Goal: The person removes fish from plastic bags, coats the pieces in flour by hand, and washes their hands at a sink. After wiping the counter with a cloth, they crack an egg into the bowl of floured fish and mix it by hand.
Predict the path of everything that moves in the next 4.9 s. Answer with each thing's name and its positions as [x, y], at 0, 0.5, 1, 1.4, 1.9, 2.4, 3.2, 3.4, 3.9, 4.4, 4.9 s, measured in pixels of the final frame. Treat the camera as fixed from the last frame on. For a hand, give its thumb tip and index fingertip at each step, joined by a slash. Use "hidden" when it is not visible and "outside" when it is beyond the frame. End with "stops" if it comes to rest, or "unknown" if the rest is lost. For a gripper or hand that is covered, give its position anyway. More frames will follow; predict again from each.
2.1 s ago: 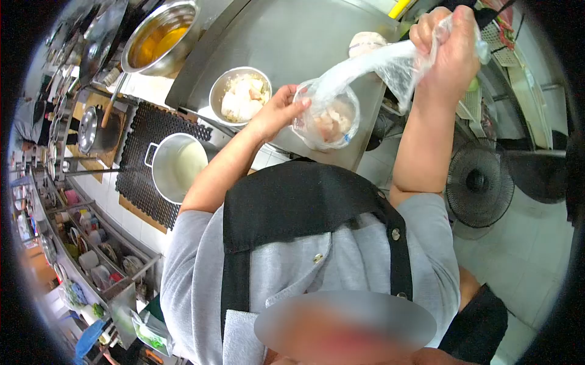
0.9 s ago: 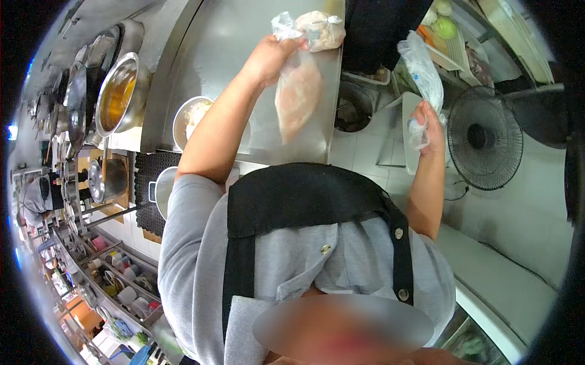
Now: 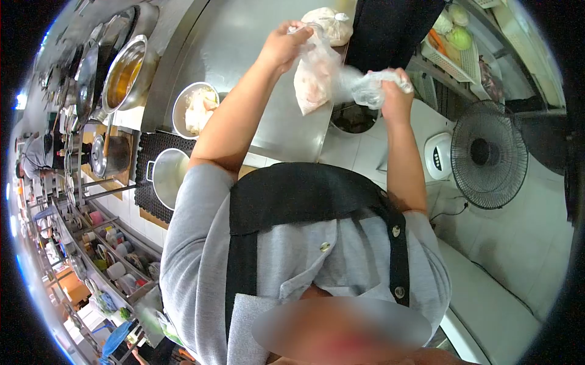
empty clear plastic bag: [370, 89] [297, 78] [224, 154] [181, 204] [182, 275] hidden hidden hidden hidden hidden hidden
clear plastic bag of fish fillets: [315, 79] [306, 76] [306, 76] [306, 76] [306, 76] [306, 76] [306, 76] [306, 76] [312, 79] [310, 87] [289, 111]
left hand: [310, 30]/[309, 26] [285, 96]/[285, 83] [216, 141]/[221, 133] [170, 207]/[174, 191] [180, 278]/[179, 275] [192, 332]/[196, 330] [213, 210]/[210, 206] [252, 155]/[240, 140] [311, 66]/[283, 46] [305, 53]/[298, 45] [314, 93]/[291, 75]
right hand: [383, 81]/[384, 72] [302, 82]/[306, 65] [227, 168]/[213, 146] [190, 213]/[172, 198] [195, 264]/[188, 256] [204, 260]/[201, 252] [255, 218]/[249, 212] [296, 167]/[291, 160] [319, 61]/[338, 36] [305, 55]/[292, 47] [277, 89]/[271, 86]

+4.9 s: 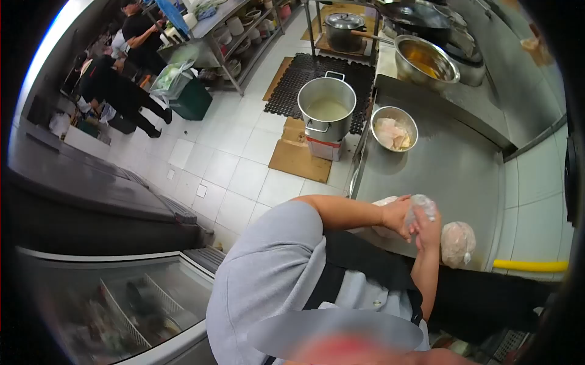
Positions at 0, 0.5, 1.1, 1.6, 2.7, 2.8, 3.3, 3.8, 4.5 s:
clear plastic bag of fish fillets: [393, 215] [402, 219] [403, 227] [414, 233] [408, 235] [407, 233] [403, 229] [410, 231] [414, 233]
left hand: [408, 237]/[423, 218] [412, 235]/[418, 226] [415, 224]/[417, 221] [413, 228]/[414, 226] [412, 229]/[417, 228] [411, 228]/[413, 226] [413, 233]/[412, 237] [418, 230]/[416, 227] [262, 153]/[264, 149]
right hand: [416, 208]/[419, 202] [395, 238]/[391, 214] [416, 252]/[419, 251] [390, 233]/[389, 233] [410, 233]/[421, 225] [410, 231]/[420, 224] [415, 236]/[423, 232] [415, 239]/[419, 239] [399, 141]/[391, 146]

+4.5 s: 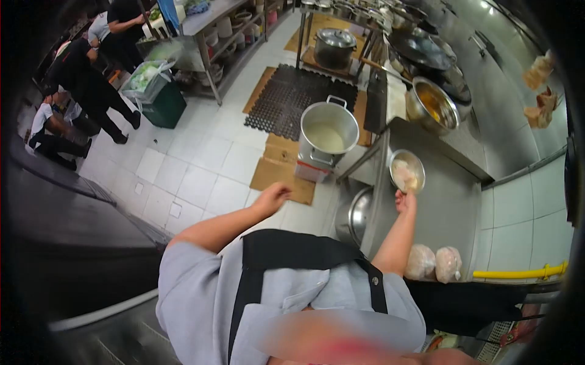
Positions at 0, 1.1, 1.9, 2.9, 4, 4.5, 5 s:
small steel bowl: [407, 172] [195, 103] [226, 79] [200, 85] [126, 104] [113, 100] [118, 85]
pile of raw fish slices: [405, 173] [198, 106] [226, 81] hidden [127, 106] [114, 102] [118, 88]
left hand: [287, 195]/[289, 191] [166, 211]/[167, 212] [129, 176]/[130, 177] [117, 158]/[118, 157] [102, 171]/[103, 171] [86, 149]/[87, 149] [102, 106]/[103, 107]
right hand: [409, 183]/[400, 187] [202, 117]/[202, 118] [214, 82]/[212, 84] [197, 91]/[196, 92] [134, 103]/[135, 105] [118, 100]/[119, 102] [121, 89]/[120, 91]

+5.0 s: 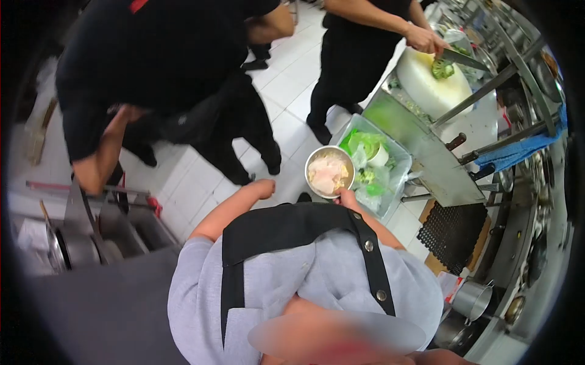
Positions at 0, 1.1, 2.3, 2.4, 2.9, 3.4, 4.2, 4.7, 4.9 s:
small steel bowl: [329, 172] [311, 88] [315, 15] [326, 10] [349, 4] [375, 44] [392, 10] [405, 8] [405, 2]
pile of raw fish slices: [326, 174] [309, 89] [312, 16] [319, 13] [348, 4] [374, 45] [391, 10] [404, 8] [404, 2]
left hand: [271, 193]/[271, 191] [271, 5]/[276, 4] outside outside outside outside outside outside outside
right hand: [338, 189]/[336, 193] [320, 99]/[319, 103] [314, 19]/[312, 21] [324, 10]/[319, 15] [350, 5]/[347, 8] [376, 43]/[371, 46] [390, 11]/[389, 11] [403, 9]/[402, 9] [404, 4]/[403, 4]

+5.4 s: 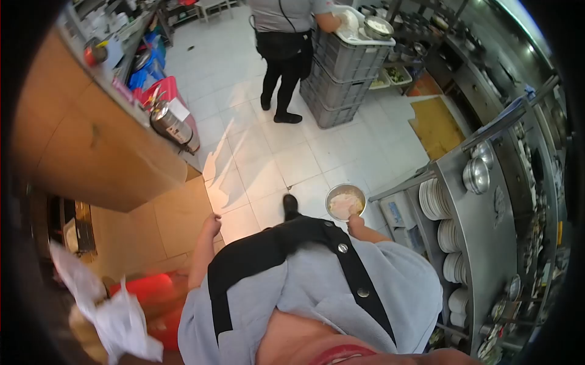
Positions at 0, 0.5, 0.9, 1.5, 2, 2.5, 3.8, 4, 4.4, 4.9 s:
small steel bowl: [346, 203] [291, 93] [289, 59] [385, 85] [432, 78] [438, 70] [411, 31] [408, 32] stops
handful of raw fish slices: hidden hidden hidden [378, 84] [443, 71] [433, 71] [397, 12] [388, 17] [382, 23] [382, 25]
pile of raw fish slices: [344, 205] [289, 96] [287, 61] [375, 66] [430, 79] hidden [412, 33] [409, 33] stops
left hand: [218, 224]/[219, 219] [234, 113]/[233, 114] [273, 64]/[281, 59] [374, 79]/[380, 77] [423, 74]/[427, 73] [433, 67]/[429, 62] [414, 34]/[404, 31] stops
right hand: [351, 210]/[348, 217] [300, 108]/[300, 112] [298, 74]/[304, 73] [375, 89]/[381, 77] [438, 71]/[440, 71] [432, 75]/[436, 71] [398, 14]/[393, 11] [391, 14]/[384, 11] [390, 26]/[380, 21] [387, 26]/[378, 24]

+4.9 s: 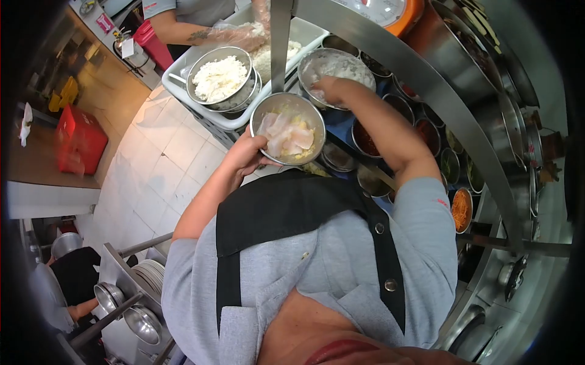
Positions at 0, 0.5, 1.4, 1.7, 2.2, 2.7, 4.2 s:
handful of raw fish slices: [319, 89] [321, 89] [326, 78] [333, 81] hidden hidden hidden
pile of raw fish slices: [285, 133] [284, 134] [288, 134] [289, 137] [281, 133] [298, 111] [322, 79]
left hand: [268, 144]/[272, 120] [267, 143]/[271, 118] [269, 145]/[274, 118] [269, 144]/[276, 118] [271, 144]/[277, 119] [271, 146]/[279, 123] [278, 148]/[284, 123]
right hand: [329, 99]/[311, 83] [327, 102]/[318, 80] [338, 88]/[331, 66] [342, 90]/[332, 70] [292, 148]/[272, 126] [291, 119]/[288, 99] [299, 150]/[291, 131]

